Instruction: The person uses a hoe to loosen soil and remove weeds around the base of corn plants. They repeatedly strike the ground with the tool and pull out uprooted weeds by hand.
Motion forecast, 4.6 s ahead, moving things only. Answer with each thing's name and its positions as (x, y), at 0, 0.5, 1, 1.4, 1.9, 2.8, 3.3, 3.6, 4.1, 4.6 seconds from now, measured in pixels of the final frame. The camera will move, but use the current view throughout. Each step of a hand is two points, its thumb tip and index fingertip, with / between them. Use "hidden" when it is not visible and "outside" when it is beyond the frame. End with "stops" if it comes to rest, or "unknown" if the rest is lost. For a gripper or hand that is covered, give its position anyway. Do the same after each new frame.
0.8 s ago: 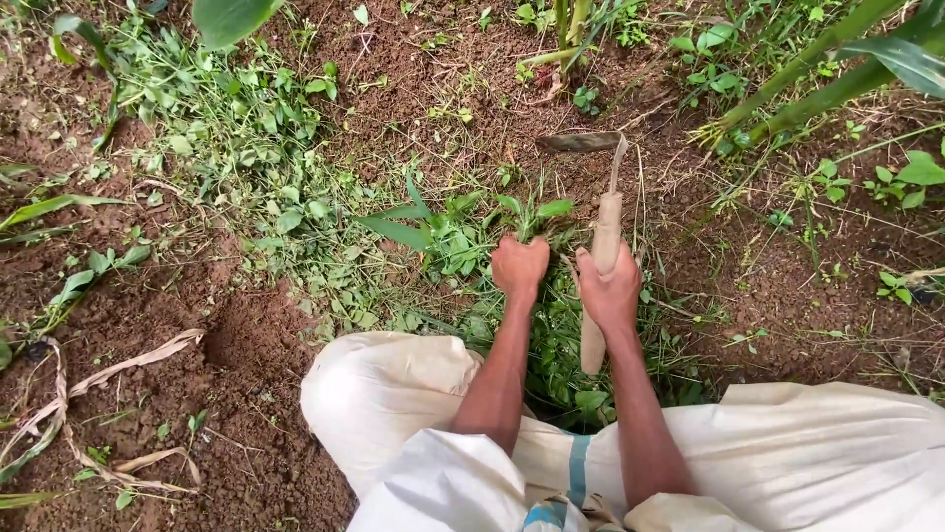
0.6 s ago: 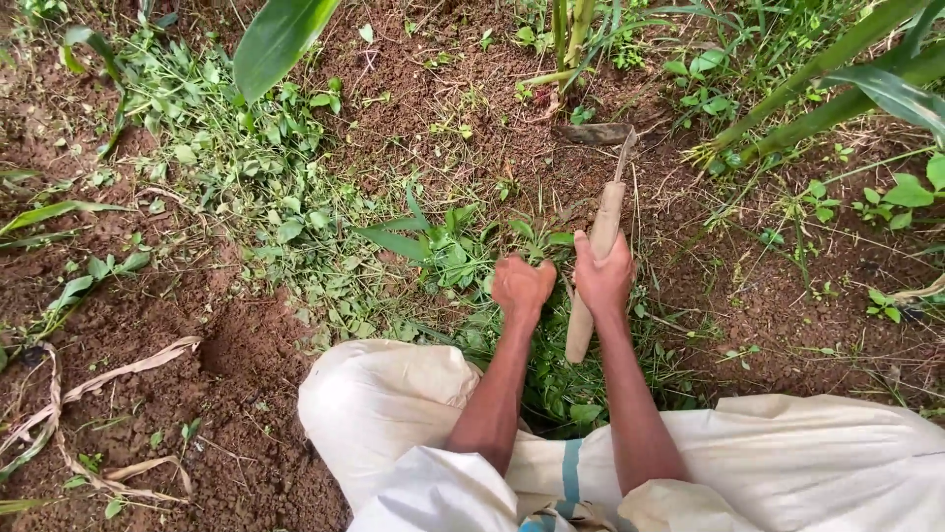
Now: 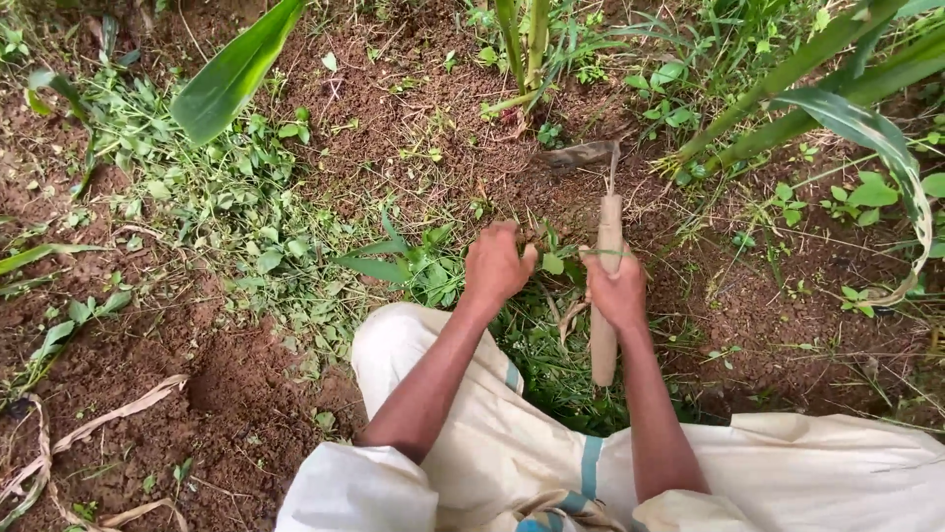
small hoe with wooden handle: (610, 236) (657, 260) (643, 259) (637, 245) (637, 249) (626, 252) (634, 249) (664, 275) (740, 364) (726, 351)
left hand: (531, 254)/(516, 234) (576, 195)/(557, 162) (572, 188)/(570, 195) (547, 225)/(552, 247) (538, 341)/(531, 338) (505, 171)/(518, 180) (575, 267)/(574, 258) (604, 321)/(599, 313) (696, 262)/(681, 237) (732, 284)/(760, 251)
right hand: (589, 257)/(595, 251) (630, 274)/(632, 280) (614, 271)/(616, 277) (606, 257)/(607, 269) (609, 259)/(611, 268) (599, 267)/(603, 275) (605, 259)/(610, 271) (631, 286)/(636, 297) (706, 363)/(707, 366) (702, 351)/(709, 352)

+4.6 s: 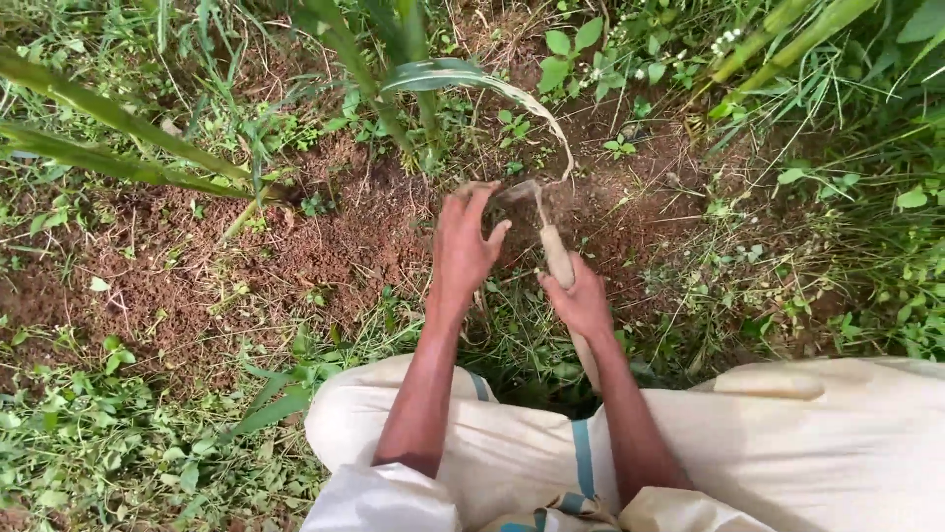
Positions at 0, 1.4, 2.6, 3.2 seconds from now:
small hoe with wooden handle: (558, 263) (588, 262) (647, 241) (637, 245)
left hand: (501, 224)/(496, 189) (543, 223)/(531, 209) (514, 183)/(536, 136) (557, 217)/(562, 228)
right hand: (542, 278)/(551, 273) (577, 287)/(583, 285) (620, 246)/(621, 252) (613, 247)/(613, 248)

